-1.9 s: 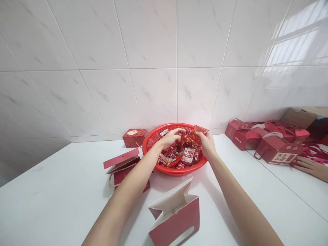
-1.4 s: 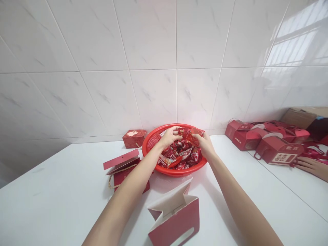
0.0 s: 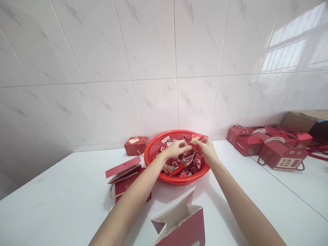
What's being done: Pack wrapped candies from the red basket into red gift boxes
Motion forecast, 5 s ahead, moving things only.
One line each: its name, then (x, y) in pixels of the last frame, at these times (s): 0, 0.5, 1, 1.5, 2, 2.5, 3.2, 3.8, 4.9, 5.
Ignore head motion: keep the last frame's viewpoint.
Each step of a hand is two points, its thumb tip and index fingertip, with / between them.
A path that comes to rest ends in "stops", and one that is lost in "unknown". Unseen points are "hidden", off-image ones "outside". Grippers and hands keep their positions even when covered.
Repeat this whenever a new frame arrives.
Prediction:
red gift box with oval window: (180, 223) (180, 223) (180, 223) (180, 223) (180, 223) (180, 223) (184, 222) (183, 215) (184, 222) (183, 223)
bunch of red wrapped candies: (196, 140) (199, 140) (201, 139) (200, 139) (198, 139) (195, 139) (214, 161) (200, 158) (192, 165) (193, 164)
left hand: (193, 150)/(188, 150) (180, 154)/(186, 153) (184, 170)/(189, 162) (182, 168)/(186, 163) (180, 141)/(182, 138) (183, 135)/(181, 130) (177, 201)/(178, 192) (179, 184)/(183, 178) (179, 199)/(185, 174) (179, 199)/(185, 175)

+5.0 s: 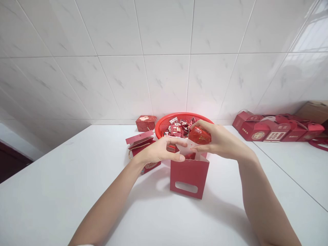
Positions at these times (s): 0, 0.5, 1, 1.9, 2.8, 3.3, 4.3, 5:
bunch of red wrapped candies: (199, 136) (196, 137) (193, 141) (189, 124) (189, 147) (194, 153) (187, 154) hidden
left hand: (186, 160)/(191, 146) (185, 160)/(190, 146) (186, 158)/(192, 148) (177, 128)/(186, 135) (185, 161)/(191, 156) (183, 166)/(193, 153) (182, 166)/(192, 152) (183, 167)/(192, 155)
right hand: (192, 147)/(198, 137) (194, 134)/(197, 133) (197, 138)/(194, 129) (199, 125)/(199, 124) (196, 143)/(193, 144) (200, 149)/(197, 153) (193, 153)/(185, 156) (196, 157)/(178, 154)

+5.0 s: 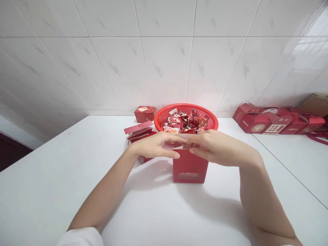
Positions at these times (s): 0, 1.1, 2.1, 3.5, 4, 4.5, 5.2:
red gift box with oval window: (190, 164) (192, 169) (190, 164) (289, 127) (292, 133) (294, 138) (295, 137)
red gift box with oval window: (138, 131) (138, 131) (138, 131) (138, 131) (138, 131) (138, 128) (168, 157)
left hand: (181, 156)/(191, 145) (181, 162)/(196, 151) (181, 158)/(195, 135) (176, 143)/(178, 142) (138, 119)/(142, 117) (135, 128)/(135, 126) (161, 125)/(165, 125)

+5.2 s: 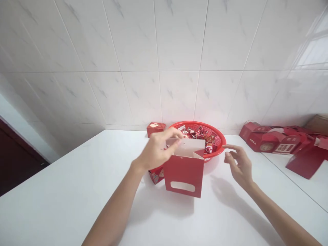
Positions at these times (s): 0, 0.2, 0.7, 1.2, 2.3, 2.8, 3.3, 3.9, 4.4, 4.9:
red gift box with oval window: (184, 170) (192, 175) (193, 178) (199, 180) stops
bunch of red and white wrapped candies: hidden hidden hidden hidden (200, 140) (200, 138) (200, 136) (203, 130) (211, 127) (202, 131)
left hand: (180, 141)/(182, 141) (196, 152)/(202, 153) (196, 154)/(194, 163) (192, 133)/(193, 137) unknown
right hand: (227, 151)/(225, 147) (215, 161)/(210, 155) (209, 138)/(206, 145) (201, 136)/(203, 137) (201, 137)/(202, 135) (202, 136)/(202, 135) (203, 135)/(203, 134) (202, 130)/(203, 130) (208, 129)/(210, 127) (205, 130)/(206, 129)

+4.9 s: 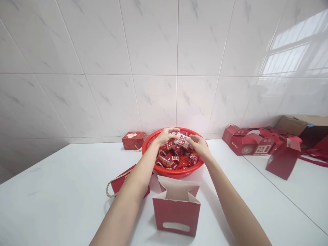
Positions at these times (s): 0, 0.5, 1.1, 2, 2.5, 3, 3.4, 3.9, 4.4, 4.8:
bunch of red and white wrapped candies: (183, 141) (191, 139) (191, 140) (192, 138) (192, 139) (193, 139) (191, 139) (191, 141) (188, 144) (186, 147)
left hand: (180, 139)/(181, 131) (178, 135)/(182, 128) (173, 139)/(178, 133) (187, 165)/(190, 155) (174, 146)/(174, 136) (188, 168)/(193, 161) (183, 160)/(187, 157) (184, 140)/(183, 136) (186, 136)/(185, 135) (188, 136)/(185, 138)
right hand: (186, 139)/(187, 137) (191, 136)/(193, 136) (193, 135)/(193, 136) (193, 134)/(195, 134) (194, 134)/(197, 134) (195, 134)/(199, 135) (193, 134)/(196, 135) (188, 137)/(190, 134) (187, 136)/(187, 135) (183, 139)/(185, 139)

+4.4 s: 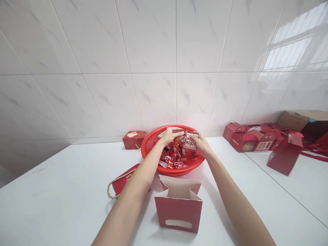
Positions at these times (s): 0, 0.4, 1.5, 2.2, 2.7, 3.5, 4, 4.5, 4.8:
left hand: (187, 134)/(185, 133) (189, 134)/(185, 136) (185, 129)/(181, 135) (186, 127)/(175, 135) (184, 128)/(178, 136) (186, 124)/(178, 135) (186, 126)/(179, 135) (185, 124)/(179, 134) (188, 128)/(182, 137)
right hand: (188, 134)/(187, 133) (183, 137)/(186, 137) (185, 138)/(184, 135) (185, 137)/(186, 134) (184, 139)/(186, 132) stops

